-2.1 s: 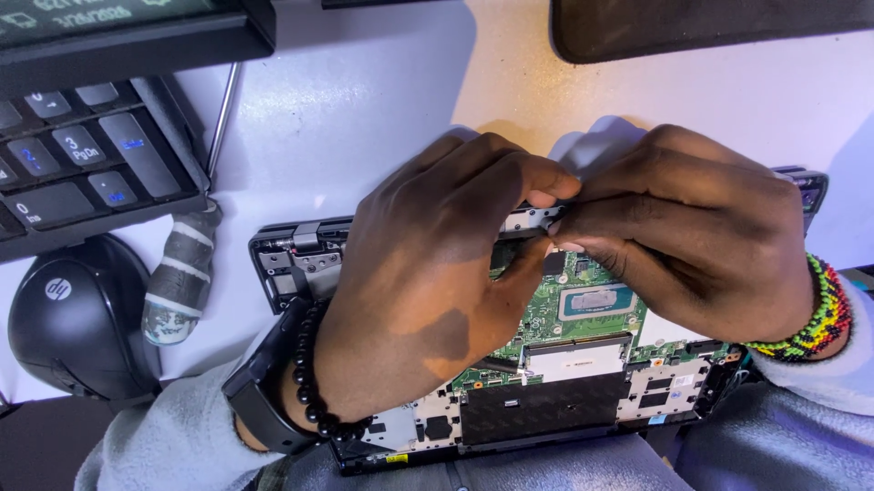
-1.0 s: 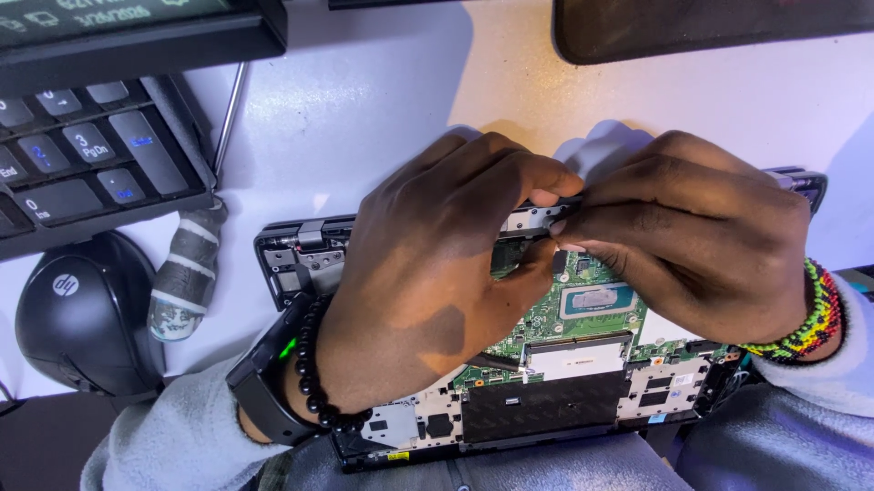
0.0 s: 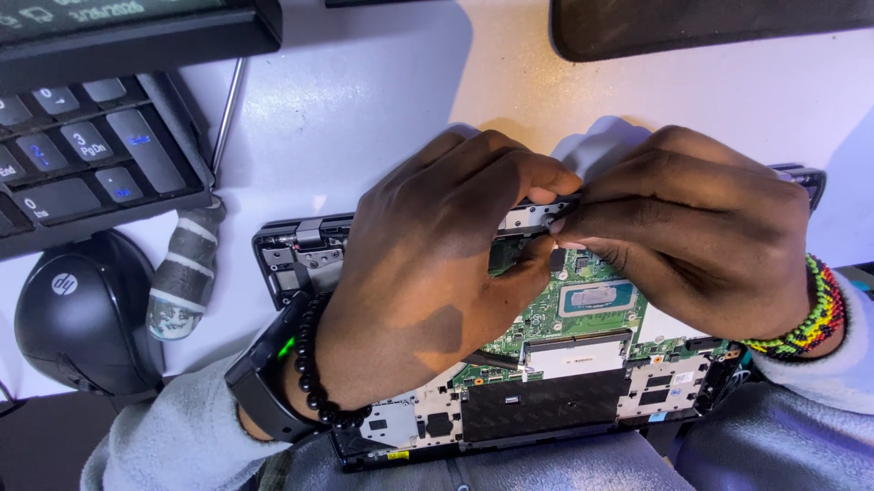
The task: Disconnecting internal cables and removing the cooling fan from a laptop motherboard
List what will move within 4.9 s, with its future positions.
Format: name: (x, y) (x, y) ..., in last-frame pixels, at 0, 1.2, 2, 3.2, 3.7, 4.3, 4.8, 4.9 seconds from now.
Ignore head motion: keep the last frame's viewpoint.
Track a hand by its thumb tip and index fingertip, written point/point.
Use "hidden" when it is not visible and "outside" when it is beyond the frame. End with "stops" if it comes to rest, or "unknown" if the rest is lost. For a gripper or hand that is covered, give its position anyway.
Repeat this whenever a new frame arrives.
left hand: (544, 242)/(565, 184) (548, 236)/(563, 192) (543, 239)/(563, 193) (551, 236)/(565, 193) (556, 238)/(563, 199) (549, 233)/(546, 235) (543, 241)/(540, 240) (543, 242)/(539, 240)
right hand: (582, 239)/(562, 223) (584, 236)/(559, 221) (582, 238)/(560, 223) (581, 237)/(561, 224) (583, 238)/(559, 225) (572, 293)/(588, 277) (532, 309)/(545, 264) (531, 307)/(546, 260)

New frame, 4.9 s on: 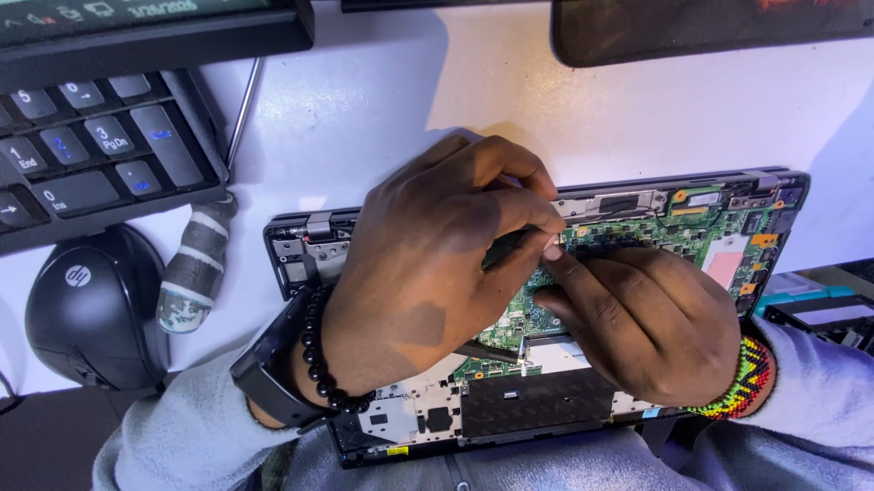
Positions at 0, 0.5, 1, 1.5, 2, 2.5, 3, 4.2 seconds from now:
open laptop with exposed motherboard: (537, 322) (537, 322) (537, 322) (537, 322) (537, 322) (521, 320) (501, 309) (520, 309)
left hand: (554, 231)/(551, 229) (553, 231)/(549, 228) (550, 231)/(541, 232) (554, 234)/(554, 222) (548, 236)/(554, 206) (574, 235)/(571, 191) (579, 242)/(574, 195) (441, 411)/(465, 385)
right hand: (539, 298)/(555, 251) (545, 301)/(557, 252) (546, 300)/(555, 256) (599, 295)/(599, 283) (712, 241)/(719, 227) (846, 232)/(850, 220) (750, 305)/(739, 318) (769, 402)/(809, 371)

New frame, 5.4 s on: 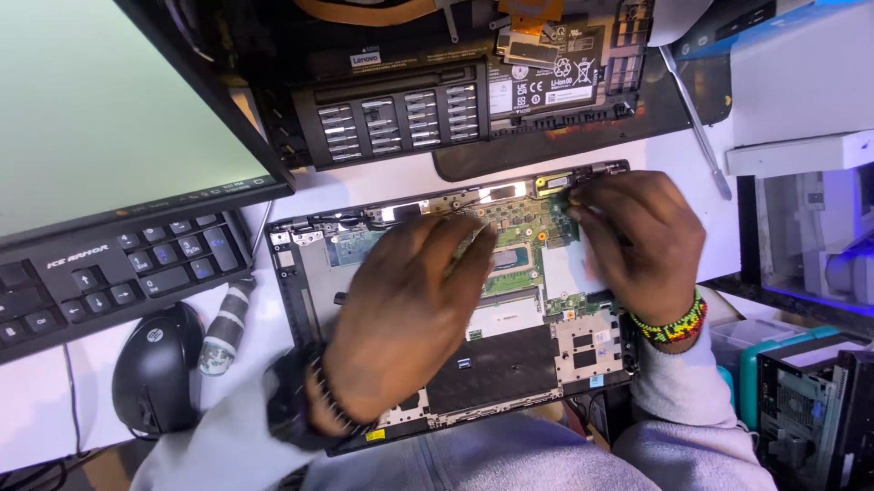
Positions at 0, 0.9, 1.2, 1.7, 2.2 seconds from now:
left hand: (468, 264)/(484, 235) (504, 224)/(537, 189) (507, 216)/(527, 190) (473, 231)/(531, 199) (445, 255)/(463, 223)
right hand: (580, 207)/(581, 197) (575, 200)/(566, 191) (571, 206)/(563, 190) (621, 219)/(607, 208) (616, 229)/(615, 218)

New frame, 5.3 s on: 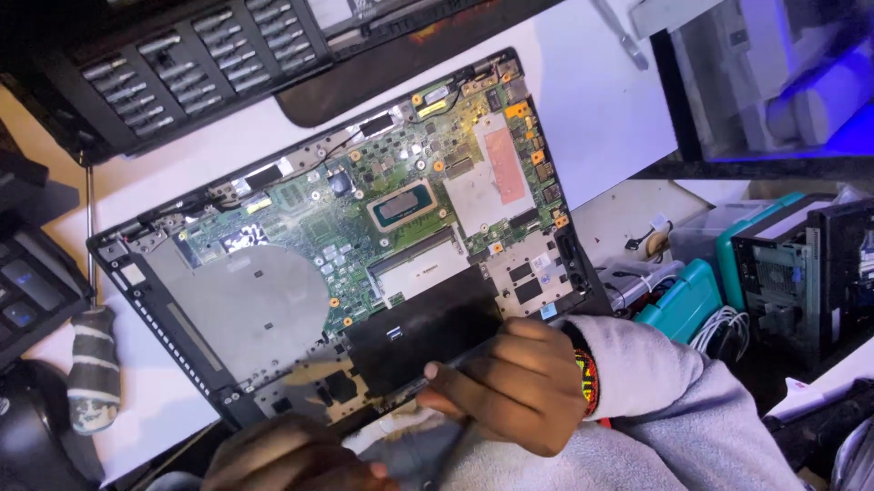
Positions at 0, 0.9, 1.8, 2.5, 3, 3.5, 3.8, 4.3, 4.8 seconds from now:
open laptop with exposed motherboard: (358, 256) (347, 270) (357, 286) stops
black tweezers: (448, 457) (647, 213) hidden hidden (624, 178) (616, 184) (612, 184) (621, 130) outside
left hand: (326, 452)/(301, 409) (339, 415)/(304, 291) (261, 446)/(271, 391) outside (198, 451)/(224, 426) (227, 425)/(238, 403) (247, 429)/(254, 408) (242, 422)/(246, 400) (217, 424)/(233, 401)
right hand: (418, 405)/(430, 371) (625, 184)/(559, 172) (621, 183)/(604, 171) unknown

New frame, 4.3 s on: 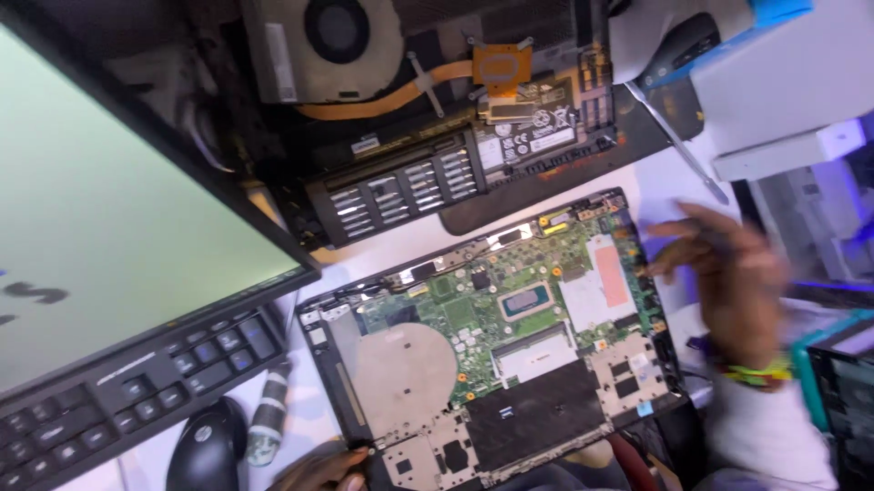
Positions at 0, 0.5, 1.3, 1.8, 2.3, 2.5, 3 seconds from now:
black tweezers: (724, 248) (531, 141) (519, 109) (498, 138) (602, 113) (662, 107) (657, 305)
cooling fan with copper heat pipe: (376, 61) (366, 58) (376, 56) (378, 61) (479, 65) (510, 157) (526, 343)
left hand: (356, 471)/(360, 450) (352, 468)/(361, 449) (353, 471)/(362, 447) (352, 472)/(363, 447) (351, 479)/(360, 458) (354, 486)/(360, 471) outside/(353, 420)
right hand: (730, 266)/(686, 205) (467, 125)/(485, 71) (459, 96)/(452, 52) (483, 108)/(444, 71) (565, 101)/(573, 52) (600, 107)/(602, 84) (590, 274)/(588, 256)

